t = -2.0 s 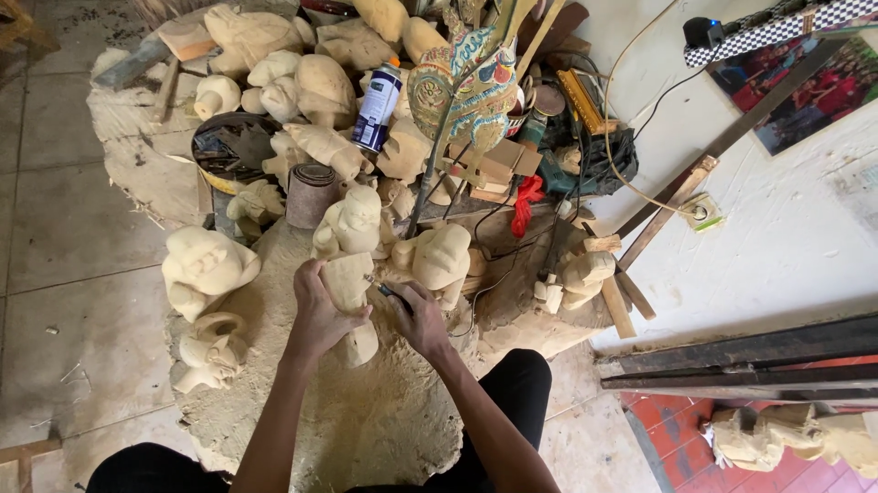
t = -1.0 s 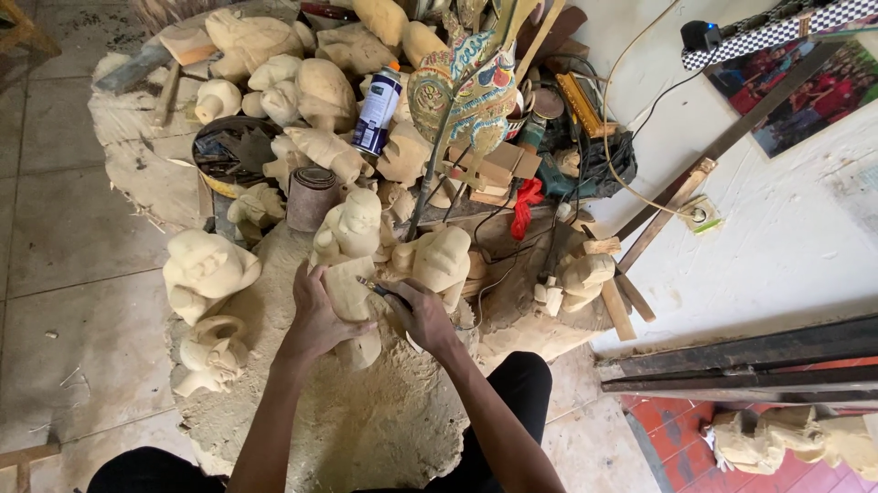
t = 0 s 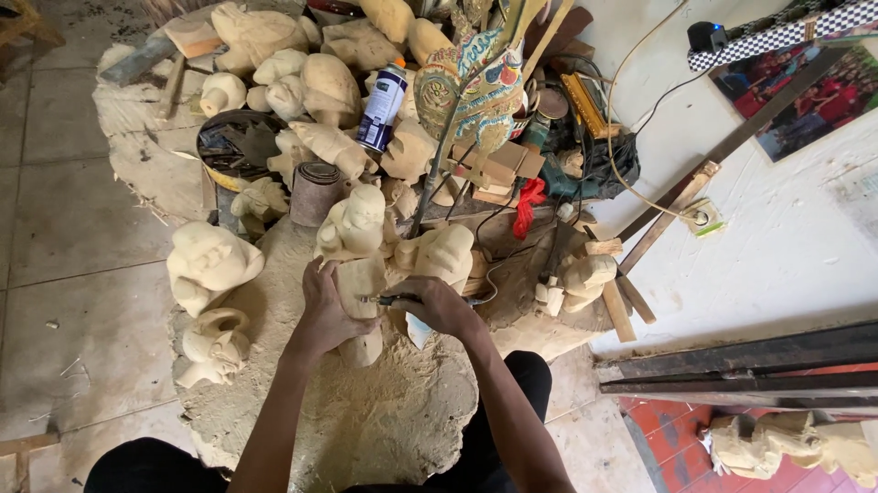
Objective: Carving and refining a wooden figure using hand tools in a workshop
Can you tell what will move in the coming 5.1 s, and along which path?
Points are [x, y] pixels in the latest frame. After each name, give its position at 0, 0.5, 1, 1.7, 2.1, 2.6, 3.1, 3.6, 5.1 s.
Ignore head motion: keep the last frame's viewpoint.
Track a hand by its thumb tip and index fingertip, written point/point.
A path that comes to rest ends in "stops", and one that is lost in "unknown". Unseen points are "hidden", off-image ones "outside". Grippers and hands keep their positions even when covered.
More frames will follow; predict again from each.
right hand: [387, 305]/[385, 298] [387, 287]/[389, 279] [394, 278]/[390, 269] [389, 282]/[388, 275] [388, 281]/[387, 273] [388, 284]/[386, 273] [393, 277]/[390, 264] [388, 279]/[386, 269] [394, 279]/[392, 266]

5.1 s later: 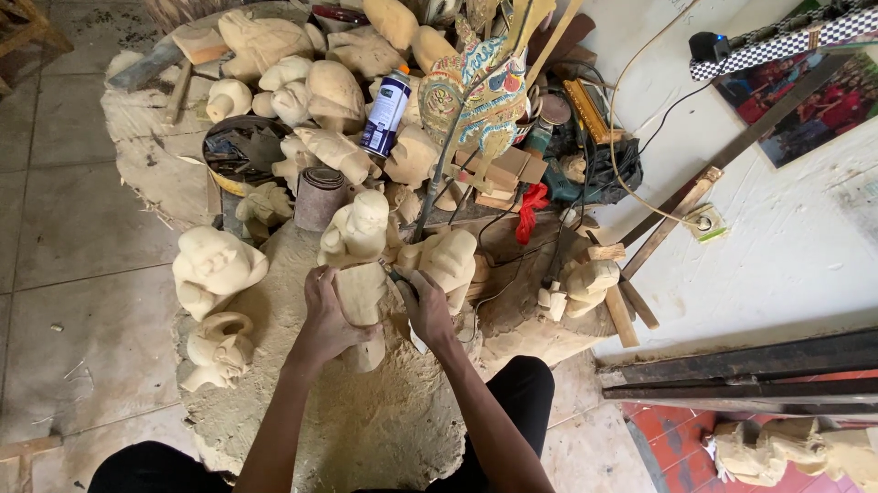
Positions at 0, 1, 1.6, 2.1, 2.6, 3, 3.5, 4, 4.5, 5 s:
dark corded rotary carving tool: [406, 286] [405, 301] stops
left hand: [378, 336]/[338, 270] [367, 339]/[330, 272] [369, 339]/[334, 273] [371, 340]/[334, 272] [376, 335]/[335, 271] [378, 333]/[335, 268] [368, 325]/[338, 261] [376, 322]/[349, 256] stops
right hand: [396, 284]/[395, 270] [397, 295]/[396, 292] [399, 294]/[395, 284] [398, 294]/[396, 281] [396, 300]/[394, 290] stops

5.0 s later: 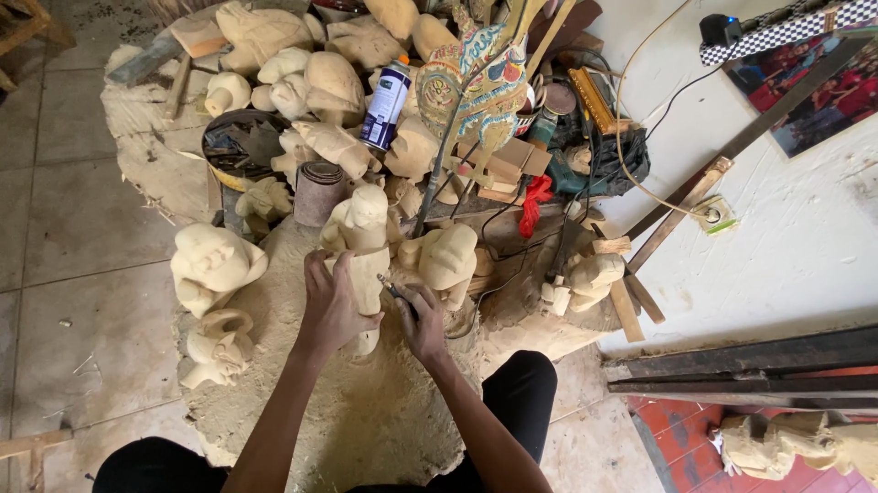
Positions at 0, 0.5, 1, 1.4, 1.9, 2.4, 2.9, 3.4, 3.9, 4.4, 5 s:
dark corded rotary carving tool: [406, 301] [404, 302] [403, 300] [405, 296] [402, 304] [401, 307] [397, 313] [396, 318] [398, 319] [395, 313] [396, 303]
left hand: [376, 321]/[351, 256] [374, 320]/[348, 256] [368, 320]/[335, 258] [368, 323]/[335, 259] [369, 318]/[337, 257] [370, 318]/[341, 255] [370, 315]/[337, 253] [361, 320]/[326, 252] [359, 322]/[327, 252] [361, 324]/[341, 255] [367, 323]/[339, 253]
right hand: [397, 298]/[395, 286] [398, 299]/[395, 286] [396, 297]/[392, 285] [397, 292]/[394, 280] [394, 299]/[391, 288] [393, 303]/[391, 290] [388, 310]/[385, 296] [387, 316]/[381, 302] [386, 314]/[379, 301] [386, 310]/[382, 298] [383, 300]/[381, 293]

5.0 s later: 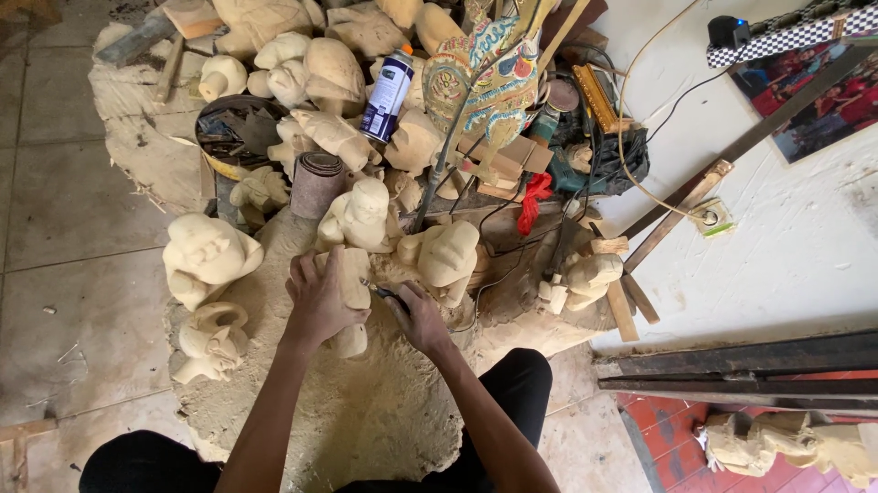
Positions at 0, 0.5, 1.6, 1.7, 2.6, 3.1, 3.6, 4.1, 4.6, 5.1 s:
left hand: [366, 319]/[338, 247] [368, 317]/[342, 246] [369, 318]/[342, 248] [370, 317]/[345, 249] [370, 320]/[346, 252] [371, 318]/[346, 250] [355, 311]/[343, 251] [348, 284]/[344, 252] stops
right hand: [383, 297]/[382, 289] [389, 302]/[394, 304] [387, 288]/[392, 289] [388, 290]/[395, 291] [384, 297]/[394, 299] [390, 306]/[392, 303] [387, 304]/[394, 304] [388, 307]/[394, 306] [395, 310]/[393, 308] [389, 307]/[389, 305]

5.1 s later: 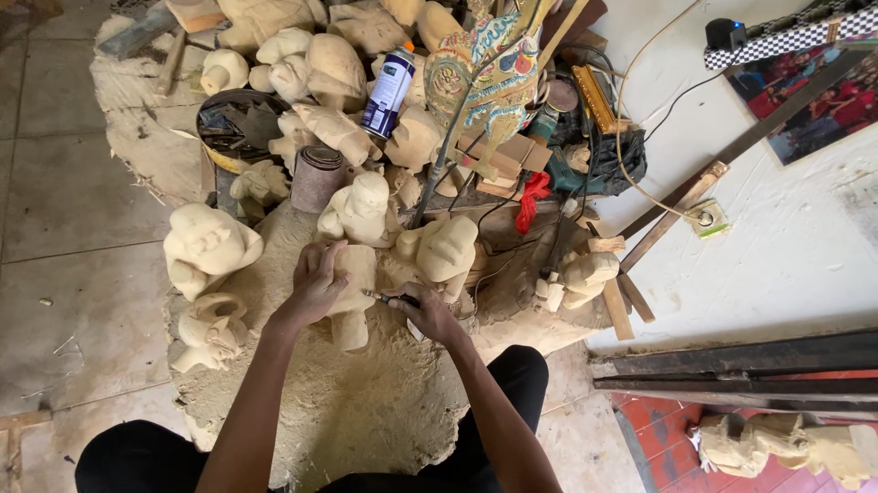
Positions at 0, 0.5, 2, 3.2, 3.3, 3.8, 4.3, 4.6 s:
dark corded rotary carving tool: [403, 300] [402, 306] [370, 323] [385, 290] [385, 289] [383, 297] [386, 283] [385, 282]
right hand: [387, 300]/[387, 299] [389, 306]/[385, 300] [373, 313]/[371, 308] [388, 286]/[387, 278] [388, 284]/[387, 276] [388, 304]/[389, 287] [397, 290]/[399, 266] [395, 289]/[401, 263]

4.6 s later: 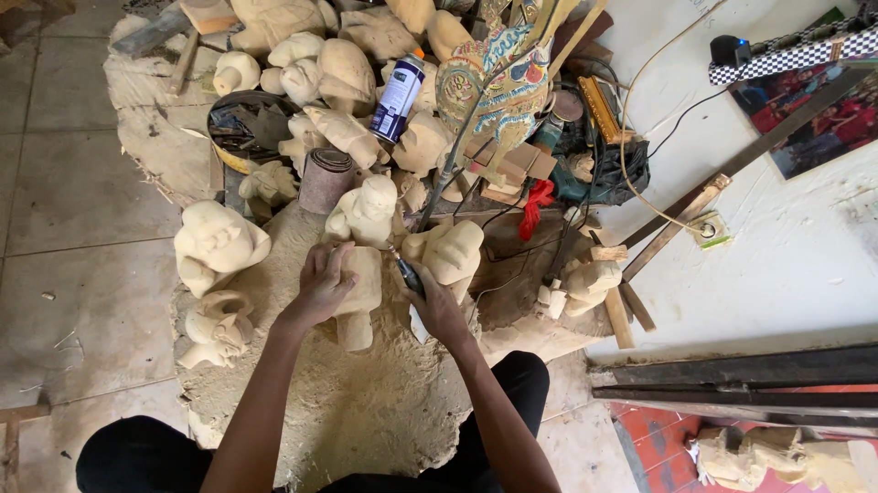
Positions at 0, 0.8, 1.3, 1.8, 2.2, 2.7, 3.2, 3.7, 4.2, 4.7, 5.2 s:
dark corded rotary carving tool: [412, 278] [420, 283] [417, 280] [442, 289] stops
small piece of sandpaper: [418, 326] [418, 326] [418, 326] [417, 315] [398, 306] [431, 296] [419, 282] [405, 277] [389, 280] hidden hidden
left hand: [357, 281]/[352, 245] [356, 281]/[352, 245] [357, 282]/[352, 246] [357, 280]/[353, 245] [360, 283]/[354, 244] [379, 317]/[345, 242] [371, 300]/[352, 247] [386, 322]/[367, 250] [378, 324]/[340, 250] [391, 327]/[353, 262] [394, 332]/[357, 263]
right hand: [401, 291]/[408, 265] [421, 320]/[411, 260] [418, 308]/[412, 275] [409, 324]/[413, 310] [406, 311]/[406, 286] [424, 301]/[419, 292] [414, 284]/[408, 282] [402, 282]/[398, 280] [384, 292]/[373, 284] [390, 289]/[370, 275] [362, 322]/[366, 285]

